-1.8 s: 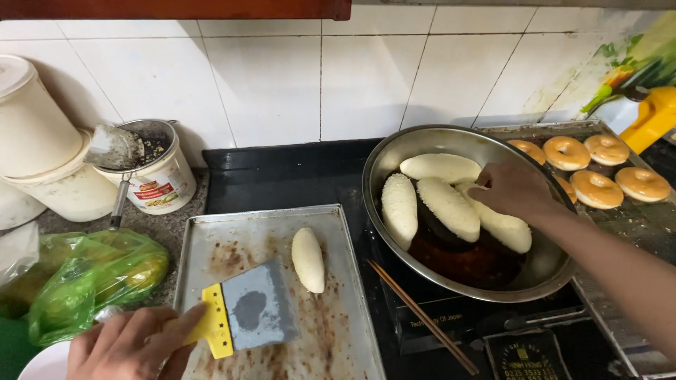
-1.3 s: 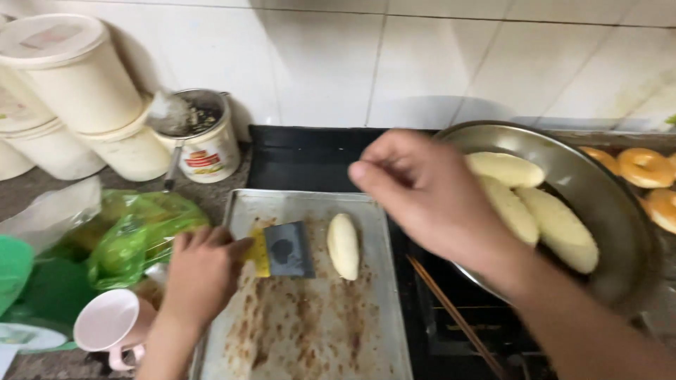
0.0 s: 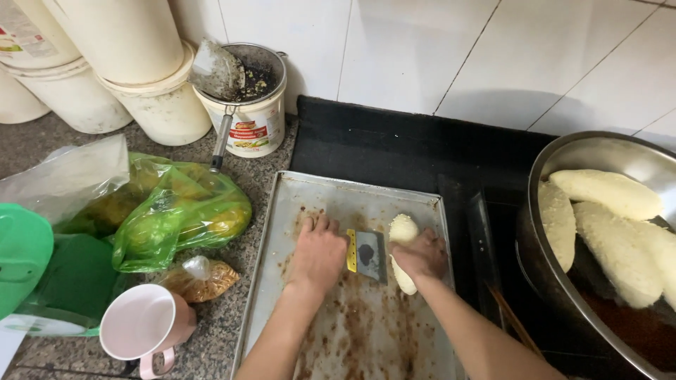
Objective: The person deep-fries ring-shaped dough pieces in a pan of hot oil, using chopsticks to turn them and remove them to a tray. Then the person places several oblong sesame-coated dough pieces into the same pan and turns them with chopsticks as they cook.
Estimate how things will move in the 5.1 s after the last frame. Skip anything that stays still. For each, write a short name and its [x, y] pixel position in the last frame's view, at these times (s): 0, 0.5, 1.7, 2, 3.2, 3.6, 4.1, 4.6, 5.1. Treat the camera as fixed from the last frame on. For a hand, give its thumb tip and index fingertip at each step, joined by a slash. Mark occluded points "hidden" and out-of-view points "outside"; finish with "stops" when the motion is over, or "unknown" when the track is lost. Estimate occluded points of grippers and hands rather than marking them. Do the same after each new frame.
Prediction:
yellow-handled metal scraper: [363, 253] [377, 254] [444, 329] [433, 353] [402, 379] [394, 374] outside outside outside
oblong sesame-coated dough piece: [404, 251] [407, 254] [610, 286] [672, 300] [592, 308] [627, 326] [643, 328] stops
left hand: [335, 250]/[339, 250] [351, 251]/[352, 253] [392, 363]/[409, 324] outside/[393, 354] outside outside/[354, 373] outside outside outside
right hand: [393, 244]/[423, 237] [396, 244]/[430, 234] [660, 318]/[667, 215] outside [639, 350]/[613, 299] [675, 332]/[651, 291] outside outside outside

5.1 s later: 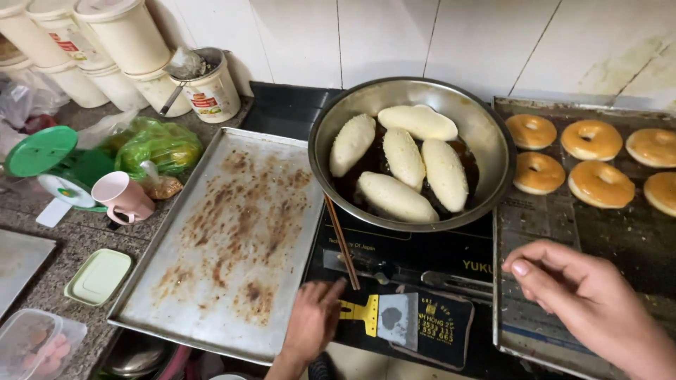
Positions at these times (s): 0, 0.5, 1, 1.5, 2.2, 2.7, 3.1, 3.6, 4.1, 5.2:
oblong sesame-coated dough piece: [417, 122] [417, 122] [417, 122] [417, 122] [417, 122] [417, 122] [417, 122] [421, 117] [420, 107] [437, 72]
brown wooden chopstick: [342, 242] [327, 228] [306, 141] [433, 121] [409, 132] [422, 125] [488, 101] [473, 107] [472, 106] [492, 101]
brown wooden chopstick: [339, 243] [324, 229] [302, 143] [339, 76] [391, 70] [390, 52] [399, 29] [437, 46] [440, 38] [425, 40]
left hand: [335, 302]/[344, 281] [339, 268]/[345, 259] [283, 179]/[289, 169] [345, 56]/[337, 60] [393, 61]/[382, 71] [393, 48]/[383, 60] [405, 16]/[384, 34] [448, 27]/[429, 43] [448, 23]/[429, 39] [435, 18]/[417, 35]
right hand: [519, 272]/[504, 275] [477, 236]/[464, 238] [305, 165]/[281, 149] [430, 109]/[424, 115] [407, 118]/[400, 125] [427, 109]/[417, 114] [495, 96]/[480, 96] [475, 92]/[466, 97] [474, 91]/[465, 97] [491, 91]/[481, 93]

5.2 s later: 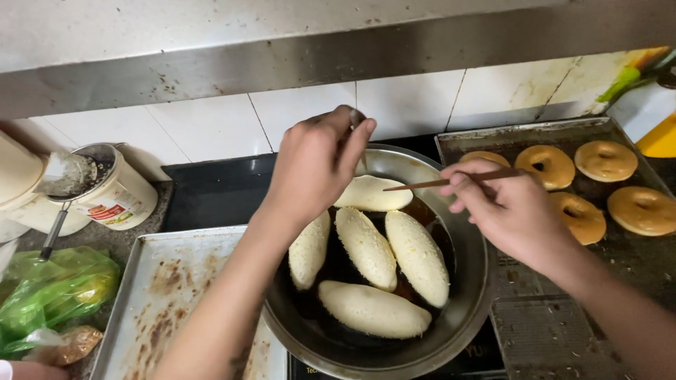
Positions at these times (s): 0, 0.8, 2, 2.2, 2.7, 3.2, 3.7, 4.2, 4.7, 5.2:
oblong sesame-coated dough piece: [374, 310] [374, 310] [393, 317] [392, 319] [380, 321] stops
oblong sesame-coated dough piece: [365, 248] [365, 248] [365, 248] [365, 248] [365, 248] [365, 248] [382, 252] [378, 262] [373, 267] [361, 264]
brown wooden chopstick: [454, 180] [497, 288] [494, 319] [493, 317] [494, 308] [473, 234] [454, 234] [453, 241] [446, 245] [463, 236]
brown wooden chopstick: [359, 132] [452, 178] [544, 198] [541, 206] [471, 154] [387, 186] [377, 184] [405, 187] [396, 188] [356, 204]
left hand: [370, 126]/[352, 146] [471, 180]/[438, 208] [553, 211]/[518, 224] [546, 219]/[512, 232] [493, 166]/[471, 190] [403, 181]/[368, 208] [393, 176]/[353, 201] [421, 192]/[389, 211] [409, 199]/[390, 221] [374, 203]/[354, 230]
right hand: [456, 186]/[443, 182] [502, 302]/[476, 283] [487, 325]/[459, 292] [487, 325]/[461, 295] [497, 330]/[476, 296] [474, 239]/[461, 229] [452, 236]/[446, 244] [450, 244]/[440, 242] [443, 248]/[432, 245] [465, 242]/[451, 227]

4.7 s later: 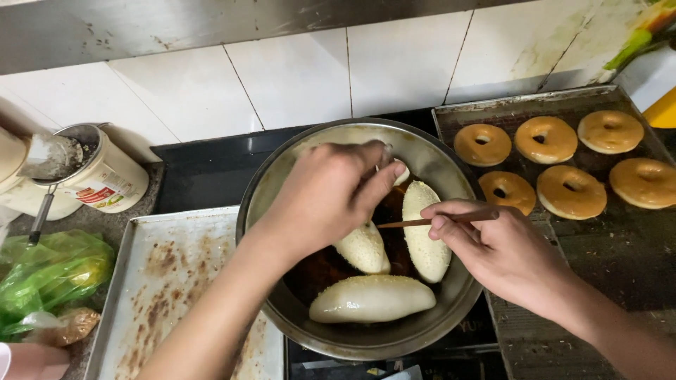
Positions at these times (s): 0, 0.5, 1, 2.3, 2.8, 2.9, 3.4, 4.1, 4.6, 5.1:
oblong sesame-coated dough piece: [372, 299] [372, 299] [372, 299] [369, 296] [375, 307] [379, 307] [378, 311] [392, 308] [379, 318] [386, 323]
oblong sesame-coated dough piece: [362, 244] [347, 242] stops
brown wooden chopstick: [438, 221] [457, 211] [470, 258] [450, 272] [447, 285] stops
brown wooden chopstick: [384, 160] [339, 177] [302, 287] [311, 299] [318, 325] [322, 323] [321, 318] [363, 326] [332, 318] [352, 319]
left hand: [398, 172]/[379, 196] [358, 175]/[338, 205] [312, 285]/[315, 298] [326, 303]/[322, 308] [345, 337]/[330, 338] [350, 336]/[329, 338] [347, 329]/[336, 325] [380, 337]/[352, 354] [358, 330]/[332, 338] [374, 333]/[345, 341]
right hand: [435, 223]/[425, 221] [458, 217]/[444, 201] [474, 260]/[452, 254] [449, 278]/[432, 271] [445, 295]/[430, 285] [445, 295]/[429, 286] [444, 297]/[428, 285] [441, 296]/[426, 286] [442, 297]/[427, 287] [439, 291]/[433, 296]

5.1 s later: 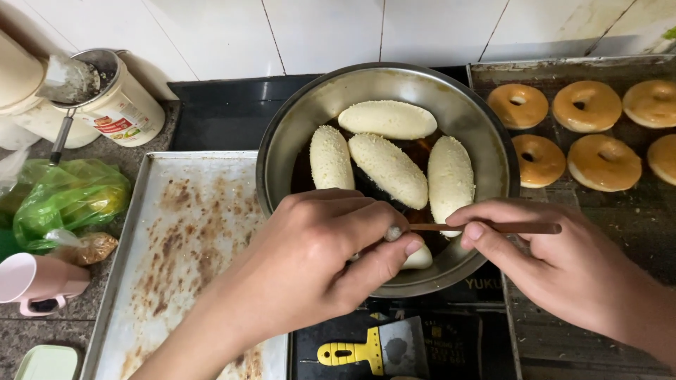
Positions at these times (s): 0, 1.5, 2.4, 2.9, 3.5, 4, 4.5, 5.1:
oblong sesame-coated dough piece: [412, 256] [381, 245] [366, 237] [367, 243] stops
brown wooden chopstick: [481, 227] [478, 225] [478, 215] [487, 218] [499, 208] [491, 199] [481, 202] [478, 109]
brown wooden chopstick: [392, 233] [353, 214] [318, 186] [308, 183] [292, 177] [280, 179] [285, 206] [292, 127]
left hand: [416, 245]/[381, 255] [375, 219]/[351, 245] [332, 182]/[295, 215] [321, 177]/[314, 195] [295, 166]/[289, 182] [280, 167]/[283, 176] [294, 195]/[279, 221] [293, 140]/[305, 130]
right hand: [469, 232]/[459, 240] [478, 230]/[458, 224] [479, 219]/[457, 217] [492, 221]/[470, 219] [505, 210]/[479, 206] [497, 204]/[475, 195] [482, 210]/[460, 203] [487, 111]/[467, 108]

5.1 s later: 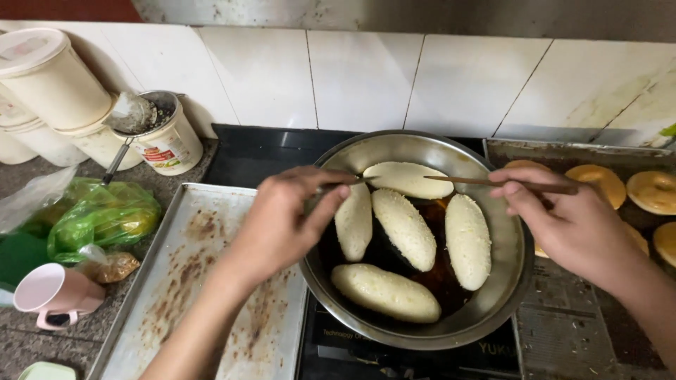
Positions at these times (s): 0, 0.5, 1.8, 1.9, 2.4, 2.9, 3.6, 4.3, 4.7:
oblong sesame-coated dough piece: [408, 179] [415, 177] [415, 178] [415, 178] [420, 172] stops
oblong sesame-coated dough piece: [468, 241] [468, 241] [468, 241] [468, 241] [468, 241] [468, 241] [477, 244] [488, 242] [500, 237]
brown wooden chopstick: [500, 184] [477, 166] [475, 164] [472, 165] [471, 153] [530, 172] [570, 250] [569, 240] [570, 237]
brown wooden chopstick: [346, 183] [366, 186] [388, 192] [391, 192] [392, 172] [401, 175] [452, 225] [458, 220] [426, 203]
left hand: [348, 194]/[355, 186] [378, 189]/[379, 189] [405, 196]/[407, 200] [407, 196]/[407, 202] [402, 177]/[407, 178] [407, 182]/[408, 179] [466, 230]/[460, 233] [467, 228]/[463, 222] [429, 213]/[431, 206]
right hand: [509, 188]/[489, 182] [483, 175]/[469, 164] [480, 170]/[468, 166] [478, 171]/[469, 168] [471, 164]/[459, 159] [544, 175]/[522, 166] [589, 254]/[561, 250] [586, 243]/[562, 254] [587, 241]/[557, 242]

